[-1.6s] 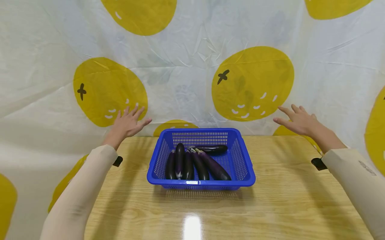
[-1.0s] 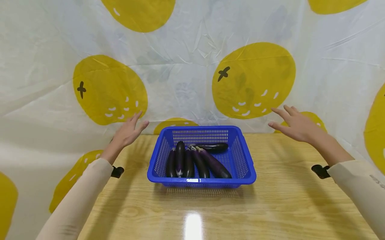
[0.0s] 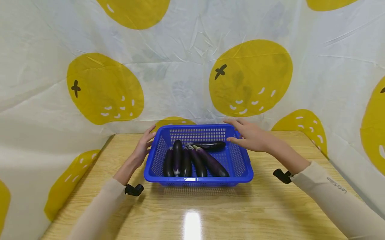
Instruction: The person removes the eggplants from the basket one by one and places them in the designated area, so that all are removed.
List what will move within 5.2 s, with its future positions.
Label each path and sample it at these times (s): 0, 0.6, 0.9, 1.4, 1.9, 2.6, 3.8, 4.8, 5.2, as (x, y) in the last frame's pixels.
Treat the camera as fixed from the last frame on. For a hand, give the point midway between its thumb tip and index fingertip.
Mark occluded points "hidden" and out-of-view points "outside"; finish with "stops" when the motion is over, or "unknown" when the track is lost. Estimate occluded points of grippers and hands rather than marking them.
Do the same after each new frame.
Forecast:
plump purple eggplant: (212, 163) (212, 163) (212, 163) (212, 163) (212, 163) (212, 163) (214, 153) (231, 142) (243, 134)
left hand: (157, 129) (162, 135) (163, 136) (163, 137) (161, 133) stops
right hand: (229, 131) (214, 146) (212, 152) (211, 156) (208, 162) (209, 164) (211, 148) (231, 135) (246, 126)

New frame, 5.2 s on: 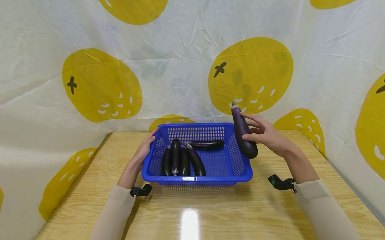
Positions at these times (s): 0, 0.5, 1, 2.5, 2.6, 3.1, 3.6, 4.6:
plump purple eggplant: (243, 133) (253, 133) (253, 137) (254, 143) (254, 143) (254, 145) (254, 145) (250, 146)
right hand: (246, 125) (258, 124) (258, 130) (257, 139) (258, 139) (256, 141) (257, 141) (253, 142)

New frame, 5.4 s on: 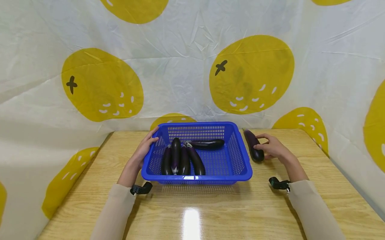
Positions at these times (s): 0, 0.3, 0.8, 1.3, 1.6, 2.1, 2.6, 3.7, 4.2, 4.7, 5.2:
right hand: (260, 142) (261, 142) (262, 140) (264, 133) (259, 124) (239, 112) (217, 112) (205, 140) (205, 144) stops

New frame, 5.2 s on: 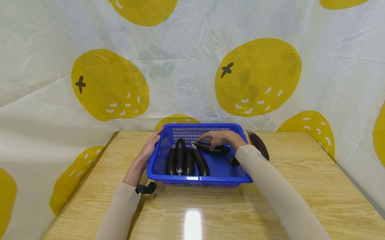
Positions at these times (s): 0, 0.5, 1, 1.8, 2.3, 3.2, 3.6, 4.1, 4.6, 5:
slender dark eggplant: (212, 148) (213, 146) (214, 140) (214, 132) (221, 126) (250, 124) (266, 129) (274, 134) (278, 137) (277, 142)
right hand: (208, 146) (208, 142) (210, 136) (211, 126) (221, 119) (252, 116) (269, 122) (279, 126) (283, 130) (281, 135)

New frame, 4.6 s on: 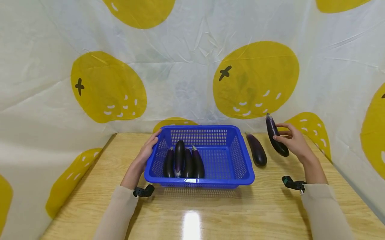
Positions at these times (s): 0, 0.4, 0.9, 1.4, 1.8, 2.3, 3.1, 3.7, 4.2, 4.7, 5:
slender dark eggplant: (276, 138) (275, 143) (272, 146) (271, 148) stops
right hand: (280, 131) (278, 136) (275, 139) (275, 140) (274, 142) (275, 144) (276, 143) (277, 135) (270, 128) (261, 126) (254, 125)

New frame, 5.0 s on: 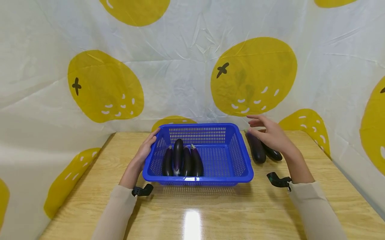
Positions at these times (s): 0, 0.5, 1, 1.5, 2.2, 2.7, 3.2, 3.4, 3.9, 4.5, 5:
curved dark eggplant: (197, 161) (197, 161) (197, 161) (197, 161) (197, 161) (198, 162) (198, 162) (198, 160) (198, 157) (198, 147) (202, 140)
right hand: (253, 123) (234, 114) (209, 122) (198, 133) (195, 145) (195, 151) (194, 148) (195, 147) (195, 142) (197, 133) (202, 126)

